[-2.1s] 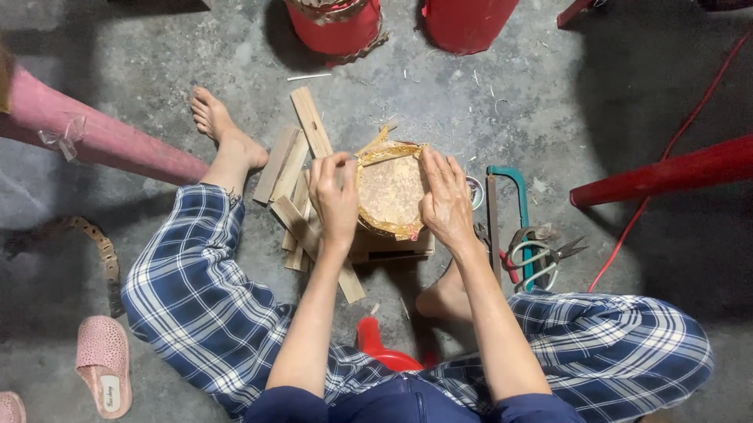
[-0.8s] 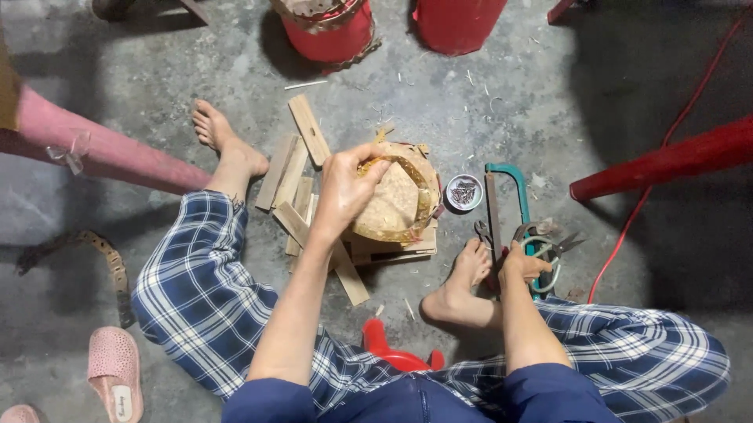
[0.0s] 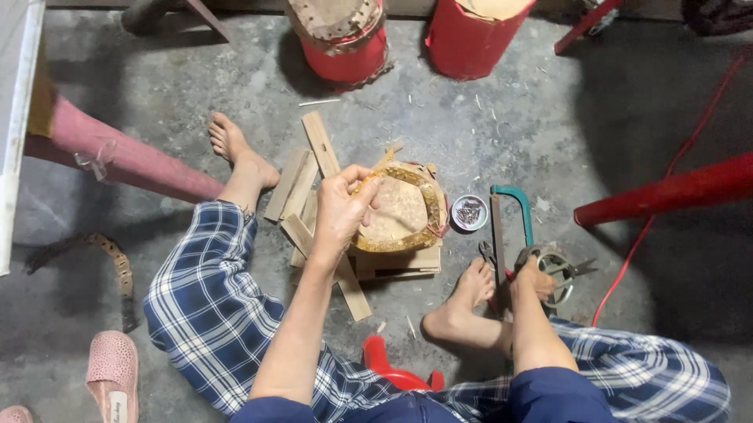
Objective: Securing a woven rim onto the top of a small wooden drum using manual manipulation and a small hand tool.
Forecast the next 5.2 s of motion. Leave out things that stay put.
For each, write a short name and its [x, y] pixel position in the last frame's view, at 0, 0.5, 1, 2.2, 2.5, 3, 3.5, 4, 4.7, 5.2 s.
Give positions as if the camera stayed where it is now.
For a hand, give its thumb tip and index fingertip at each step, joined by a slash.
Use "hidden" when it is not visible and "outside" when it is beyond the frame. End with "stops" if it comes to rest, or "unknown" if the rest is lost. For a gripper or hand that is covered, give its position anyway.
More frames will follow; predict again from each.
yellow woven rim ring: [399, 208] [398, 205] [395, 201] [401, 201] [406, 204] [404, 208] [403, 208] [395, 204] [381, 201] [379, 199]
scissors with pale loop handles: [555, 275] [558, 270] [557, 260] [422, 250] [422, 246] [426, 245] [426, 245] [427, 246] [527, 262] [521, 265]
left hand: [375, 183]/[379, 180] [373, 178]/[379, 175] [371, 178]/[380, 173] [400, 204]/[404, 204] [405, 210]/[411, 209] [411, 212]/[412, 216] [409, 211]/[410, 216] [385, 194]/[393, 194] [363, 179]/[367, 169] [348, 179]/[350, 177]
right hand: [536, 258]/[549, 280] [549, 270]/[572, 290] [558, 255]/[555, 266] [412, 283]/[410, 253] [413, 280]/[416, 252] [421, 253]/[424, 270] [411, 259]/[421, 271] [424, 273]/[429, 260] [523, 258]/[545, 278] [515, 205]/[512, 208]

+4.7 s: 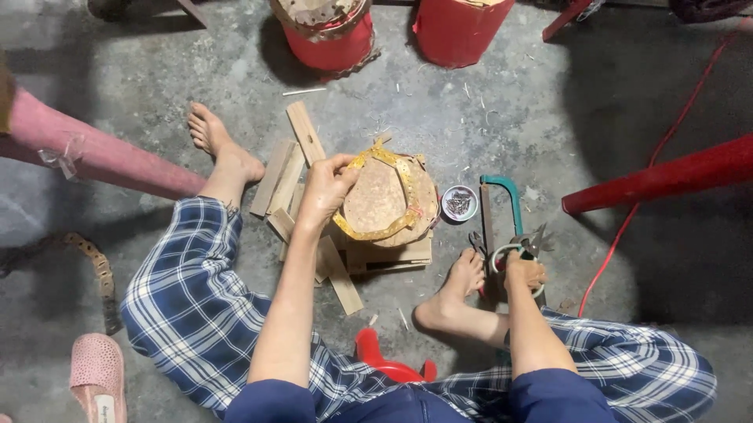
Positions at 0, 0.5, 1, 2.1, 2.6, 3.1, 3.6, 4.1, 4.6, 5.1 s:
yellow woven rim ring: [375, 194] [374, 191] [382, 187] [391, 192] stops
left hand: [357, 171]/[361, 161] [342, 171]/[344, 169] [345, 173]/[349, 172] [353, 175]/[355, 179] [354, 173]/[352, 174] [348, 188]/[345, 195] [344, 197]/[347, 200] [349, 196]/[343, 200] [352, 196]/[360, 191] [352, 197]/[361, 174]
right hand: [516, 249]/[538, 268] [509, 196]/[507, 200] [425, 196]/[434, 183] [435, 187]/[431, 193] [430, 189]/[420, 171] [429, 193]/[408, 170] [431, 193]/[409, 169] [431, 193]/[413, 165] [421, 190]/[417, 170] [389, 230]/[424, 167]

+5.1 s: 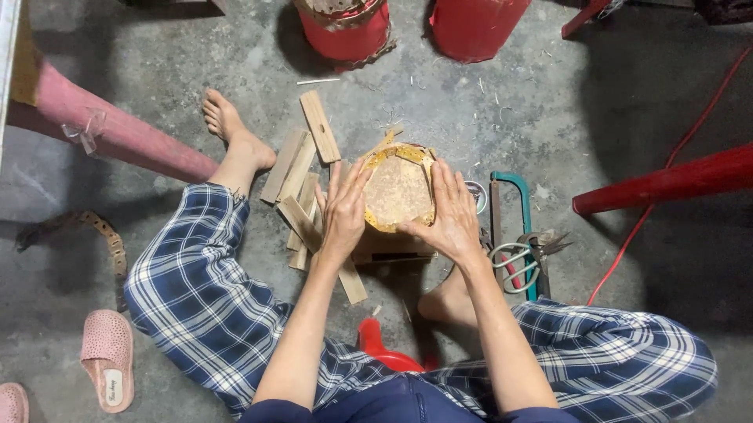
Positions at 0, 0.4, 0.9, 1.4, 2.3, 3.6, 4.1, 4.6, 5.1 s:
yellow woven rim ring: [398, 188] [397, 187] [401, 186] [405, 186] [474, 213] [404, 198] [424, 196] [415, 192] [407, 200]
left hand: [360, 192]/[370, 169] [378, 197]/[375, 167] [429, 219]/[414, 198] [420, 210]/[424, 202] [429, 231]/[452, 216] [424, 229]/[424, 204] [427, 226]/[425, 233] [415, 221]/[419, 216] [418, 224]/[420, 213]
right hand: [397, 226]/[435, 164] [406, 216]/[436, 161] [464, 181]/[449, 160] [475, 183]/[457, 179] [473, 197]/[460, 207] [441, 206]/[436, 202] [454, 194]/[453, 207] [440, 200]/[455, 192] [421, 206]/[426, 209]

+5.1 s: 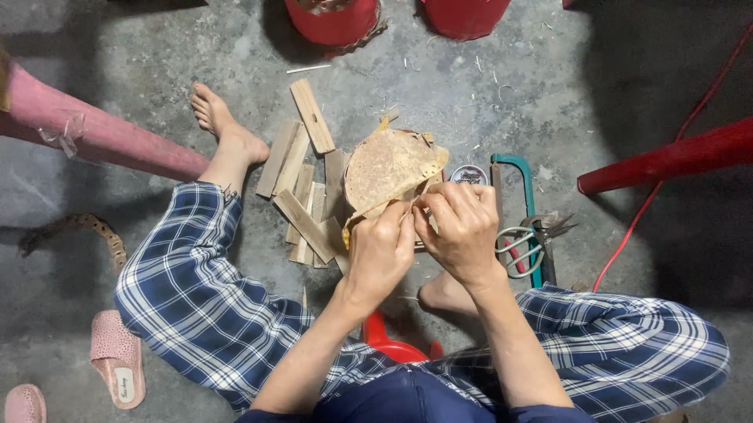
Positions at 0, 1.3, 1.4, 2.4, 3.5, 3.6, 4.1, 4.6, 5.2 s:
yellow woven rim ring: [398, 195] [397, 208] [397, 214] [394, 183] [392, 192] [393, 192] [405, 184] [414, 202] [392, 196]
left hand: [411, 219]/[412, 207] [362, 188]/[373, 195] [373, 187]/[366, 163] [349, 159]/[351, 161] [369, 214]/[354, 206] [369, 214]/[361, 209] [369, 211]/[376, 193] [376, 205]/[381, 196] [344, 187]/[350, 181]
right hand: [412, 200]/[418, 203] [441, 193]/[439, 190] [438, 197]/[435, 196] [443, 163]/[441, 171] [438, 169]/[437, 173] [441, 168]/[438, 172] [455, 177]/[450, 179] [466, 172]/[469, 169] [503, 244]/[513, 255]

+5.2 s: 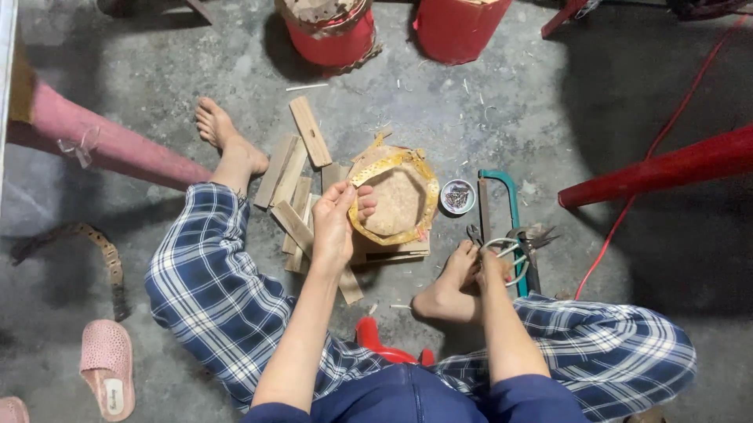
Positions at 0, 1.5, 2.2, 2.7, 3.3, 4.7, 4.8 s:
left hand: [349, 188]/[354, 183] [355, 189]/[348, 182] [351, 180]/[352, 178] [345, 174]/[347, 174] [359, 172]/[358, 167] [362, 197]/[350, 184] [378, 200]/[378, 190]
right hand: [492, 250]/[501, 260] [518, 239]/[535, 250] [440, 173]/[442, 172] [447, 162]/[443, 160] [437, 156]/[430, 160] [428, 156]/[427, 156] [428, 156]/[427, 156]

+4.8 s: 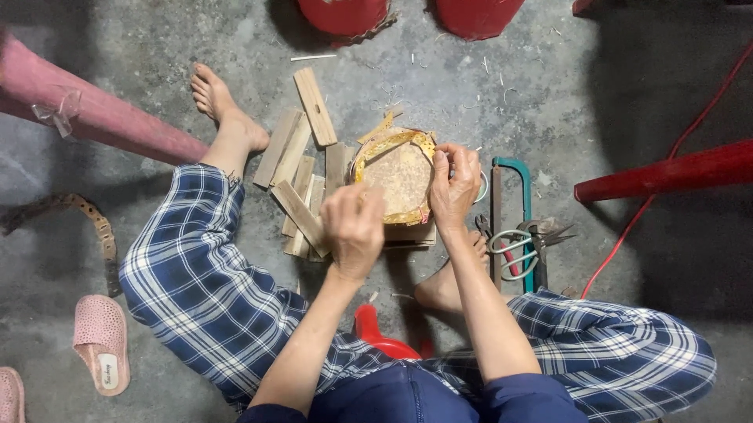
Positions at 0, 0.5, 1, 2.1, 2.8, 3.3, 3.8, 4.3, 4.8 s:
yellow woven rim ring: [394, 177] [395, 178] [394, 177] [393, 180] [401, 189] [423, 199] [415, 193] [404, 182] [402, 178]
left hand: [382, 195]/[383, 185] [402, 218]/[392, 216] [367, 185]/[366, 176] [361, 160]/[362, 149] [409, 155]/[415, 152] [419, 172]/[428, 174] [417, 161]/[426, 156] [388, 152]/[383, 148] [366, 141]/[364, 145]
right hand: [439, 150]/[437, 150] [440, 151]/[438, 150] [440, 152]/[438, 150] [420, 172]/[421, 144] [430, 162]/[429, 149] [445, 181]/[443, 195] [440, 163]/[433, 163] [432, 137]/[428, 147] [419, 134]/[420, 136]

